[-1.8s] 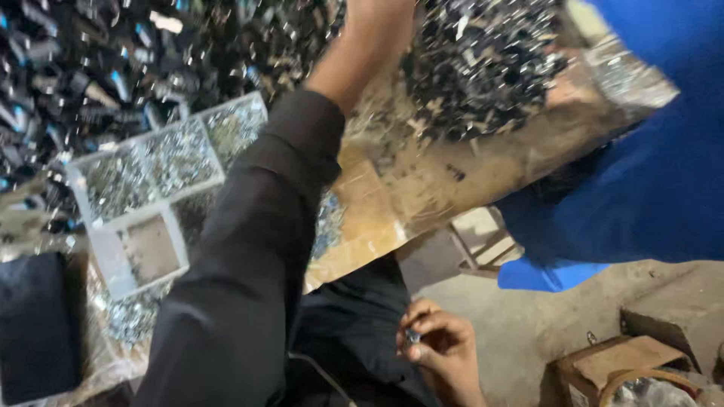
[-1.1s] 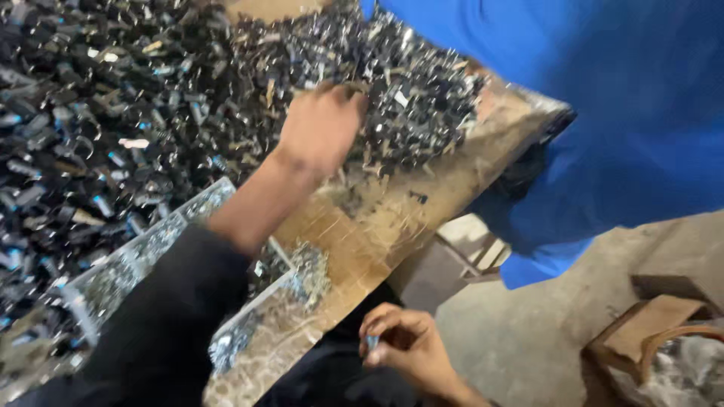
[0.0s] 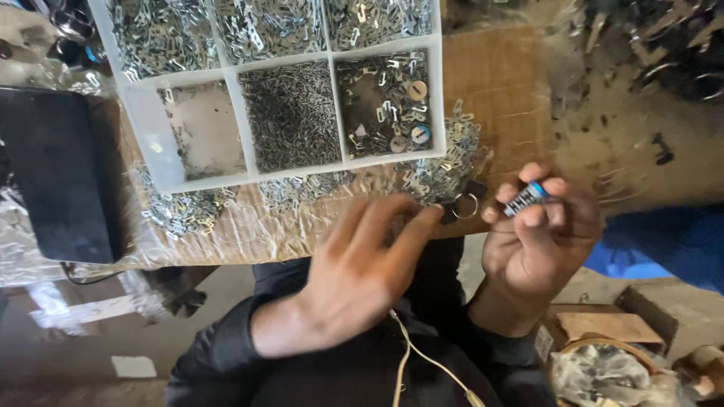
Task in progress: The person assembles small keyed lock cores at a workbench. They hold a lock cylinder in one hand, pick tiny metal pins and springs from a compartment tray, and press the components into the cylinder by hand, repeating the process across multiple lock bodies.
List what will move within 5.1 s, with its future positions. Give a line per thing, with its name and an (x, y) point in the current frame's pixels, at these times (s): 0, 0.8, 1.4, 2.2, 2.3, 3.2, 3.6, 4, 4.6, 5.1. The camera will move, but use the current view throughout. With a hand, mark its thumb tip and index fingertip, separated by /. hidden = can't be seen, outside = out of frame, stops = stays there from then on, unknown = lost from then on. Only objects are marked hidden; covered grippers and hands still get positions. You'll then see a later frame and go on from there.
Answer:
blue-capped lock cylinder: (525, 199) (377, 294) (399, 273) (390, 270) (393, 269) (371, 287) (391, 283) (381, 289) (369, 284) (351, 290)
left hand: (412, 247)/(424, 216) (326, 256)/(313, 218) (333, 261)/(322, 231) (355, 276)/(343, 271) (373, 278)/(364, 269) (343, 272)/(326, 249) (333, 267)/(332, 234) (323, 283)/(319, 274) (350, 288)/(340, 281) (334, 300)/(334, 277)
right hand: (536, 214)/(559, 198) (389, 301)/(384, 283) (407, 298)/(409, 253) (386, 297)/(394, 251) (390, 295)/(398, 254) (370, 307)/(370, 270) (389, 306)/(395, 268) (381, 310)/(386, 269) (370, 304)/(374, 264) (358, 321)/(351, 282)

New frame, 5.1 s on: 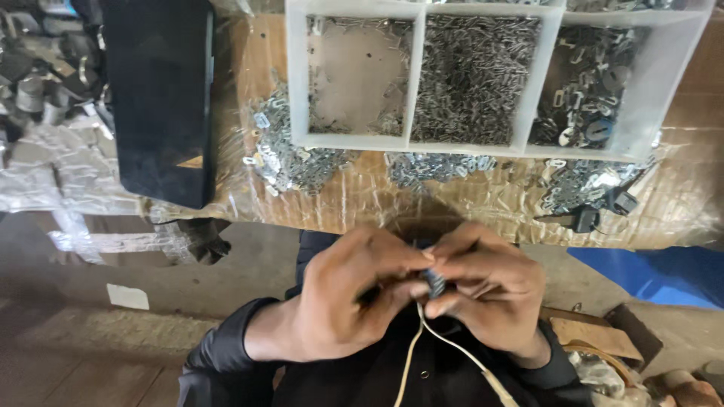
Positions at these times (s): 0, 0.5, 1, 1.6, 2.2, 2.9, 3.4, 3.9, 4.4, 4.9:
blue-capped lock cylinder: (433, 279) (453, 274) (406, 291) (452, 274) (438, 270) (453, 265) (403, 281) (474, 281) (465, 272) (457, 279)
left hand: (412, 285)/(424, 263) (381, 270)/(393, 262) (404, 303)/(401, 268) (382, 216)/(360, 163) (376, 232)/(367, 188) (438, 295)/(445, 272) (398, 291)/(389, 250) (367, 250)/(362, 246) (455, 300)/(464, 293) (444, 299)/(467, 294)
right hand: (432, 311)/(434, 270) (449, 294)/(463, 252) (415, 309)/(411, 278) (449, 297)/(460, 251) (439, 295)/(447, 250) (447, 290)/(459, 250) (406, 310)/(403, 270) (469, 305)/(478, 263) (460, 295)/(475, 253) (450, 305)/(465, 267)

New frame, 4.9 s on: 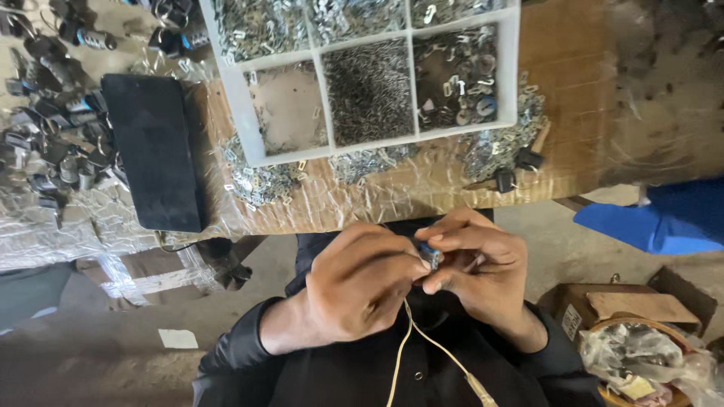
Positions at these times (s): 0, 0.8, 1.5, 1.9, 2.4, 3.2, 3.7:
blue-capped lock cylinder: (430, 256) (506, 237) (439, 213) (449, 226) (527, 219) (617, 132) (418, 229)
black-headed keys on a ring: (518, 172) (518, 172) (518, 172) (518, 172) (518, 172) (498, 199) (383, 270)
left hand: (412, 271)/(420, 260) (418, 238)/(434, 221) (412, 245)/(429, 230) (437, 242)/(449, 231) (467, 243)/(476, 198) (503, 221)/(490, 193) (388, 248)/(382, 236)
right hand: (429, 279)/(435, 243) (494, 259)/(517, 221) (433, 237)/(441, 200) (447, 251)/(459, 214) (527, 239)/(534, 201) (653, 150)/(662, 123) (430, 232)/(426, 209)

